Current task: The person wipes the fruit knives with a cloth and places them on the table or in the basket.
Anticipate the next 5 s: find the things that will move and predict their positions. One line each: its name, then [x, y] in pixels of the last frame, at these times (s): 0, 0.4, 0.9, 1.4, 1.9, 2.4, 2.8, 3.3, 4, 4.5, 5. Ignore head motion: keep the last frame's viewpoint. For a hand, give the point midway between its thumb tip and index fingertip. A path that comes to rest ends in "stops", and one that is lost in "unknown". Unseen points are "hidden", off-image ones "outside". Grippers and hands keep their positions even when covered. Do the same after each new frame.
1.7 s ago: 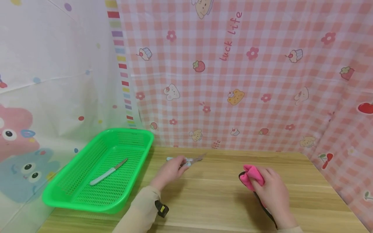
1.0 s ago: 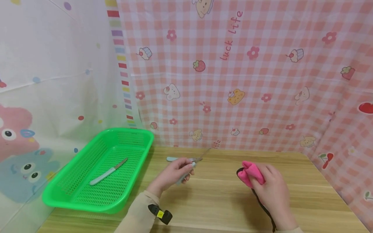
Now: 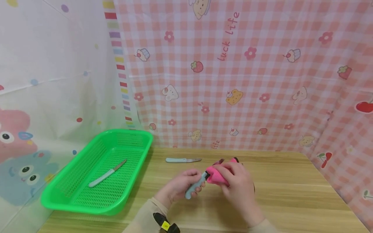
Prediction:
pink cloth with black trim: [218, 175] [218, 174] [228, 167] [232, 166] [230, 169] [216, 175] [215, 176] [223, 168] [232, 166] [228, 169] [215, 175]
right hand: [210, 171] [210, 170] [220, 163] [227, 162] [223, 164] [208, 171] [206, 170] [215, 164] [225, 161] [220, 163] [208, 171]

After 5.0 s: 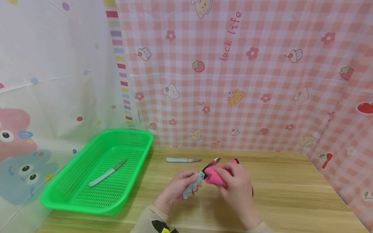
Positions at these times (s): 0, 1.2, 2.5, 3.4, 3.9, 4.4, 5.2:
pale blue fruit knife: [201, 176] [202, 180] [204, 181] [198, 173] [196, 168] [198, 167] [203, 175]
pink cloth with black trim: [216, 175] [215, 178] [231, 169] [241, 165] [242, 165] [238, 166] [217, 177]
left hand: [199, 174] [202, 177] [203, 179] [197, 172] [195, 167] [196, 165] [203, 169]
right hand: [209, 171] [208, 172] [223, 165] [236, 160] [237, 160] [233, 161] [210, 172]

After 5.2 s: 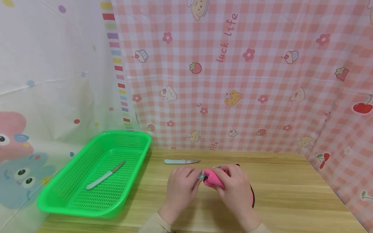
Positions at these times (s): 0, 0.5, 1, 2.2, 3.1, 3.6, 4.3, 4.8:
pink cloth with black trim: [214, 178] [216, 177] [230, 171] [227, 171] [215, 178] [221, 175] [231, 170] [238, 168]
right hand: [208, 174] [209, 174] [224, 167] [220, 166] [209, 173] [214, 171] [227, 166] [235, 163]

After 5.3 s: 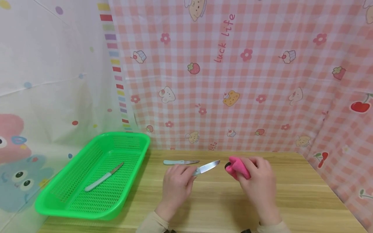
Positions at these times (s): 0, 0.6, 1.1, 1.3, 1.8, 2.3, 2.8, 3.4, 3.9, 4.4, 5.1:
pale blue fruit knife: [198, 172] [203, 176] [203, 178] [202, 178] [200, 177] [195, 171] [175, 154] [136, 134] [121, 140] [119, 152] [119, 165]
pink cloth with black trim: [237, 167] [217, 177] [218, 177] [220, 175] [229, 172] [237, 168] [238, 168] [241, 169] [246, 172] stops
left hand: [196, 168] [202, 171] [202, 173] [202, 172] [200, 172] [193, 167] [176, 152] [142, 133] [125, 138] [124, 150] [123, 162]
right hand: [232, 163] [211, 172] [211, 173] [214, 171] [224, 168] [234, 163] [236, 163] [238, 163] [241, 166] stops

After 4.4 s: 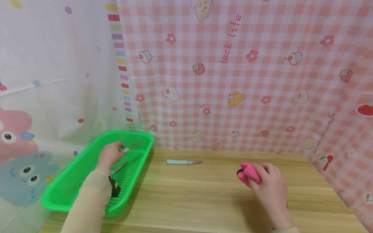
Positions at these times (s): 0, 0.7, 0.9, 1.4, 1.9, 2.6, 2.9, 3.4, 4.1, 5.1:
pale blue fruit knife: [125, 150] [125, 162] [125, 164] [124, 170] [123, 173] stops
left hand: [128, 149] [127, 160] [127, 163] [128, 167] [127, 168] [138, 146] [146, 139] [170, 146] [186, 157] [185, 165]

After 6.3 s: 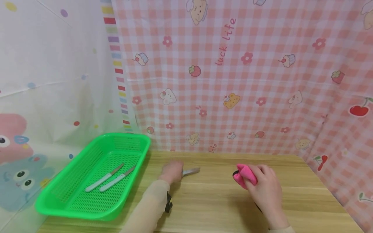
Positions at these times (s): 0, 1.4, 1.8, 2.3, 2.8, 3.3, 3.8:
pale blue fruit knife: [183, 173] [200, 167] [202, 171] [205, 180] [205, 181] [207, 182] [204, 181]
pink cloth with black trim: [245, 175] [240, 175] [229, 177] [217, 176] [217, 175] [226, 172] [232, 169]
left hand: [181, 171] [199, 164] [201, 169] [203, 175] stops
right hand: [241, 169] [236, 169] [222, 172] [210, 171] [210, 170] [218, 167] [227, 166]

